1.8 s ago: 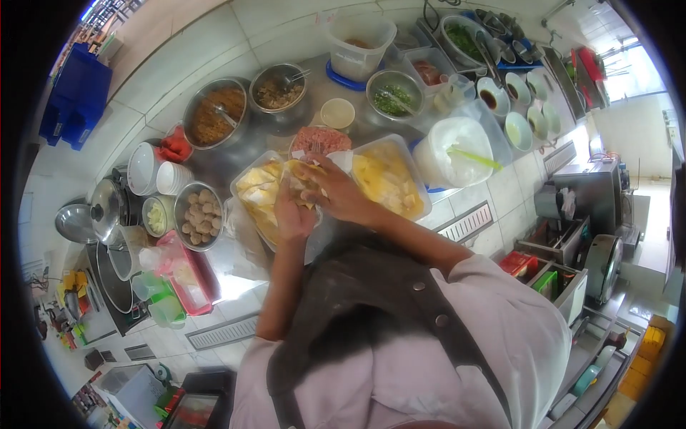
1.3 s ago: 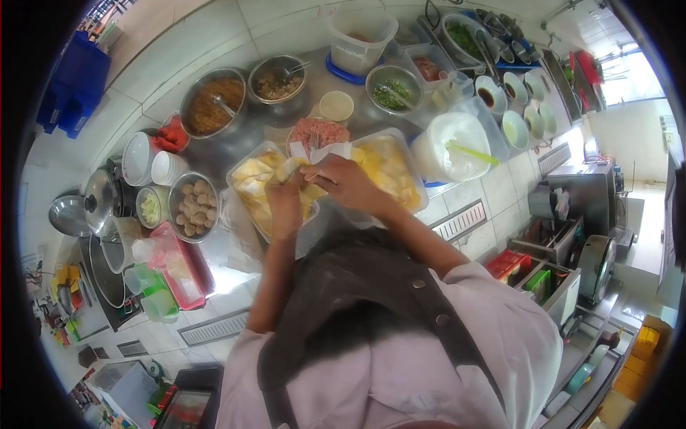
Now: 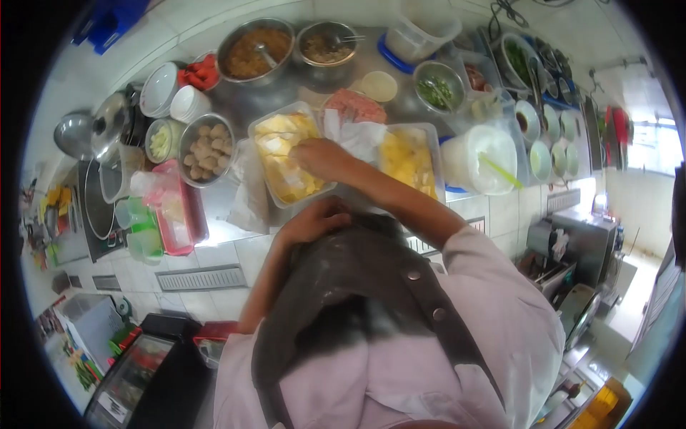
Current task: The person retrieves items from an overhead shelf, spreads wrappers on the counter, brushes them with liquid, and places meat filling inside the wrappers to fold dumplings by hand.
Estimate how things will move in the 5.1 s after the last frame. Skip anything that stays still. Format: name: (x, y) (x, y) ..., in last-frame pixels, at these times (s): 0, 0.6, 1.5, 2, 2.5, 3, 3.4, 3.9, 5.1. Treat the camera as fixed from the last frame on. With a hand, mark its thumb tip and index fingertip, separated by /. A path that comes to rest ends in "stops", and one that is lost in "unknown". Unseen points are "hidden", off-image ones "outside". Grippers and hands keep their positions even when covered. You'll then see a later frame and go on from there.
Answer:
yellow dumpling wrapper: (287, 153) (287, 186) (334, 159) (345, 151) (339, 157) (355, 170) (402, 199) (399, 184) hidden
left hand: (348, 219)/(350, 212) (260, 153)/(281, 143) (319, 141)/(337, 131) (334, 140)/(348, 132) (339, 144)/(344, 136) (351, 170)/(355, 159) (389, 207)/(386, 182) (399, 226)/(402, 204) (266, 164)/(262, 148)
right hand: (305, 162)/(299, 157) (301, 186)/(292, 172) (348, 145)/(347, 124) (349, 156)/(351, 139) (363, 150)/(367, 135) (367, 163)/(367, 140) (410, 193)/(409, 182) (401, 183)/(398, 179) (295, 166)/(295, 149)

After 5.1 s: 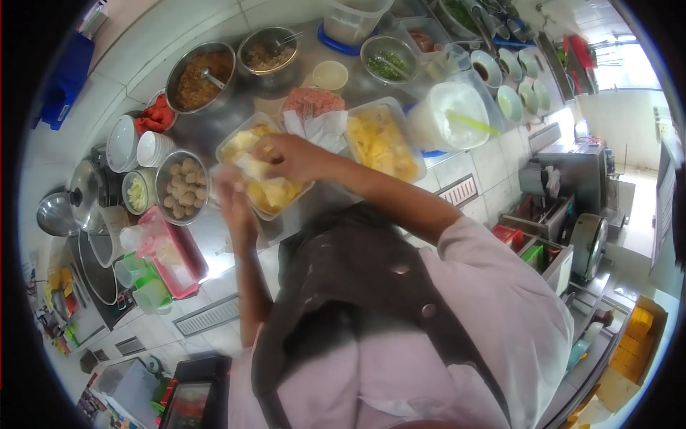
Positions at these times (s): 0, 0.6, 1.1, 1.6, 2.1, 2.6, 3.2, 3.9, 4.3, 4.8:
yellow dumpling wrapper: (253, 163) (290, 151) (287, 144) (302, 159) (308, 159) (321, 154) (325, 165) (380, 176) (386, 173) hidden
left hand: (240, 182)/(232, 168) (291, 161)/(283, 143) (280, 168)/(263, 150) (268, 154)/(299, 133) (289, 154)/(302, 141) (307, 146)/(315, 134) (325, 166)/(304, 138) (396, 206)/(394, 187) (396, 213)/(389, 188) (343, 215)/(339, 200)
right hand: (267, 175)/(263, 160) (307, 152)/(309, 147) (292, 148)/(290, 131) (308, 137)/(300, 112) (332, 96)/(331, 90) (334, 145)/(330, 132) (336, 158)/(329, 143) (384, 178)/(380, 171) (398, 174)/(394, 170) (306, 137)/(301, 138)

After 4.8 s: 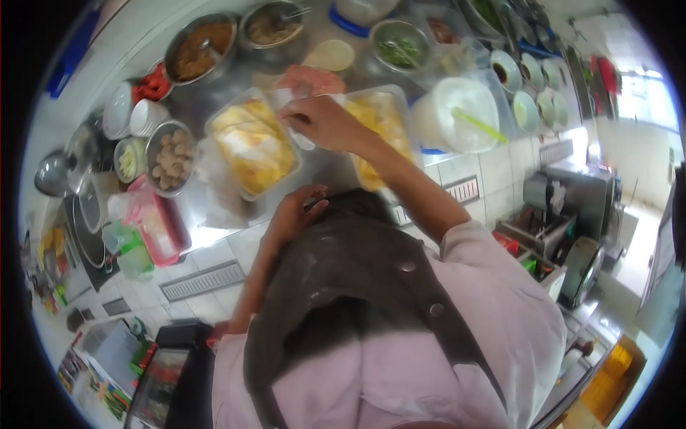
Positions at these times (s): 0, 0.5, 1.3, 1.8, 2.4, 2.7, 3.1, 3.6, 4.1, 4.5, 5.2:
yellow dumpling wrapper: hidden (229, 143) (254, 148) (291, 127) (294, 142) (293, 143) (303, 151) (362, 134) (371, 114) hidden hidden
left hand: (325, 205)/(323, 189) (255, 195)/(254, 186) (228, 143)/(246, 121) (275, 127)/(294, 116) (277, 131)/(289, 124) (276, 130)/(287, 121) (306, 143)/(304, 128) (363, 150)/(343, 115) (383, 144)/(382, 122) (363, 190)/(367, 169) (192, 162)/(197, 149)
right hand: (291, 120)/(287, 120) (246, 149)/(239, 140) (329, 62)/(343, 59) (290, 147)/(299, 112) (308, 141)/(306, 119) (317, 134)/(315, 122) (315, 141)/(308, 122) (374, 127)/(376, 115) (378, 96)/(378, 99) (286, 129)/(279, 126) (236, 158)/(230, 142)

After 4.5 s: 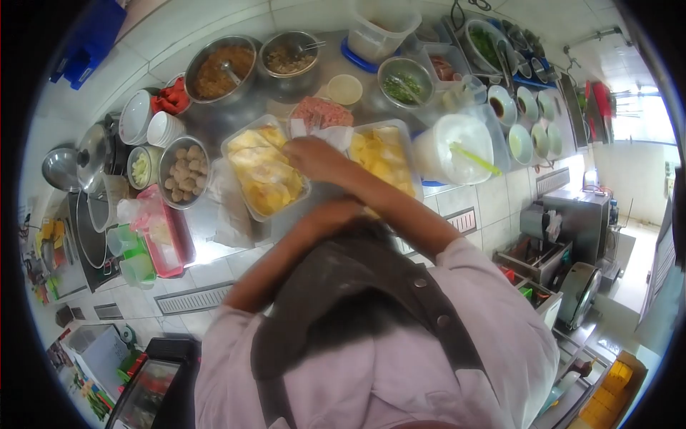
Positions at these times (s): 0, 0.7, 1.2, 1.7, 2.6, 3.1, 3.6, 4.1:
yellow dumpling wrapper: hidden (239, 166) (268, 170) (283, 165) (270, 174) (345, 177) (385, 148) hidden
left hand: (368, 217)/(371, 198) (209, 178)/(215, 166) (250, 163)/(273, 143) (272, 153)/(288, 139) (275, 177)/(265, 151) (353, 179)/(337, 137) (397, 198)/(394, 177) (236, 213)/(241, 198)
right hand: (299, 156)/(292, 153) (252, 179)/(248, 164) (340, 98)/(351, 94) (287, 168)/(288, 140) (283, 171)/(278, 158) (361, 175)/(361, 154) (387, 149)/(386, 141) (265, 195)/(260, 186)

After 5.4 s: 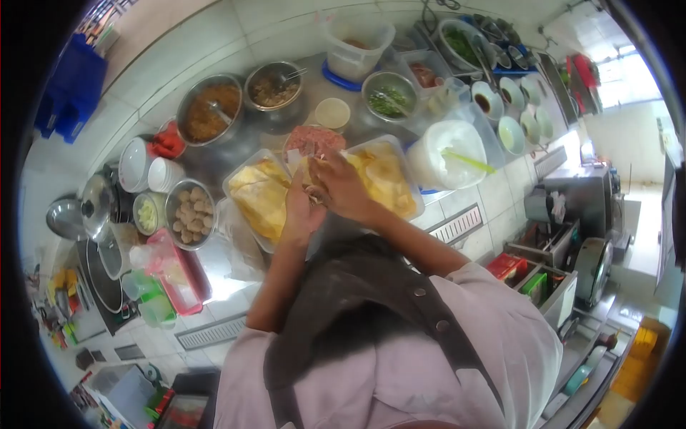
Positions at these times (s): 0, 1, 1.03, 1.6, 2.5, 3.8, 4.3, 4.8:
yellow dumpling wrapper: (311, 180) (344, 198) (350, 200) hidden hidden hidden hidden hidden
yellow dumpling wrapper: hidden hidden hidden hidden (274, 204) (287, 189) (362, 217) (389, 200)
left hand: (300, 167)/(316, 158) (346, 202)/(332, 168) (350, 203)/(335, 169) (394, 243)/(394, 229) (250, 196)/(267, 178) (296, 187)/(297, 171) (359, 209)/(340, 168) (391, 226)/(388, 205)
right hand: (314, 183)/(315, 163) (356, 201)/(356, 186) (360, 201)/(362, 186) (339, 193)/(335, 188) (278, 182)/(275, 169) (306, 191)/(303, 177) (366, 207)/(363, 188) (393, 198)/(393, 195)

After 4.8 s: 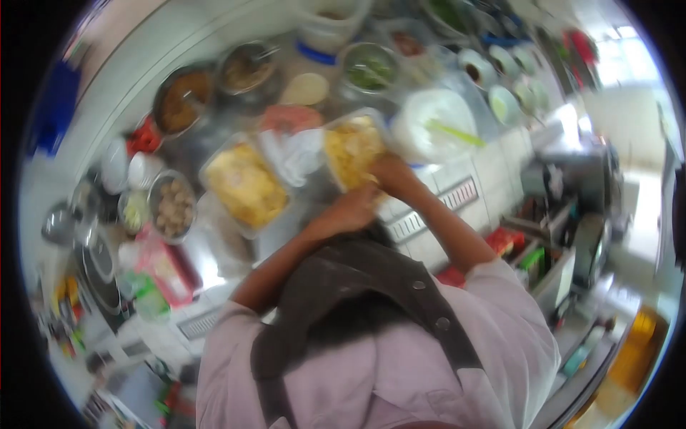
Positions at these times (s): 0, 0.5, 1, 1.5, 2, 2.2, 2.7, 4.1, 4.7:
yellow dumpling wrapper: hidden (234, 186) (255, 182) (274, 171) (263, 182) (259, 184) (334, 187) (357, 160) hidden
left hand: (373, 204)/(369, 182) (250, 234)/(251, 219) (231, 181)/(247, 162) (250, 163)/(268, 146) (250, 170)/(262, 158) (259, 174)/(262, 160) (329, 187)/(308, 150) (352, 162)/(353, 155) (237, 229)/(237, 225)
right hand: (374, 175)/(375, 171) (238, 187)/(236, 183) (261, 140)/(263, 131) (280, 146)/(278, 127) (269, 173)/(268, 159) (272, 183)/(266, 169) (341, 185)/(340, 171) (364, 171)/(355, 165) (232, 156)/(230, 147)

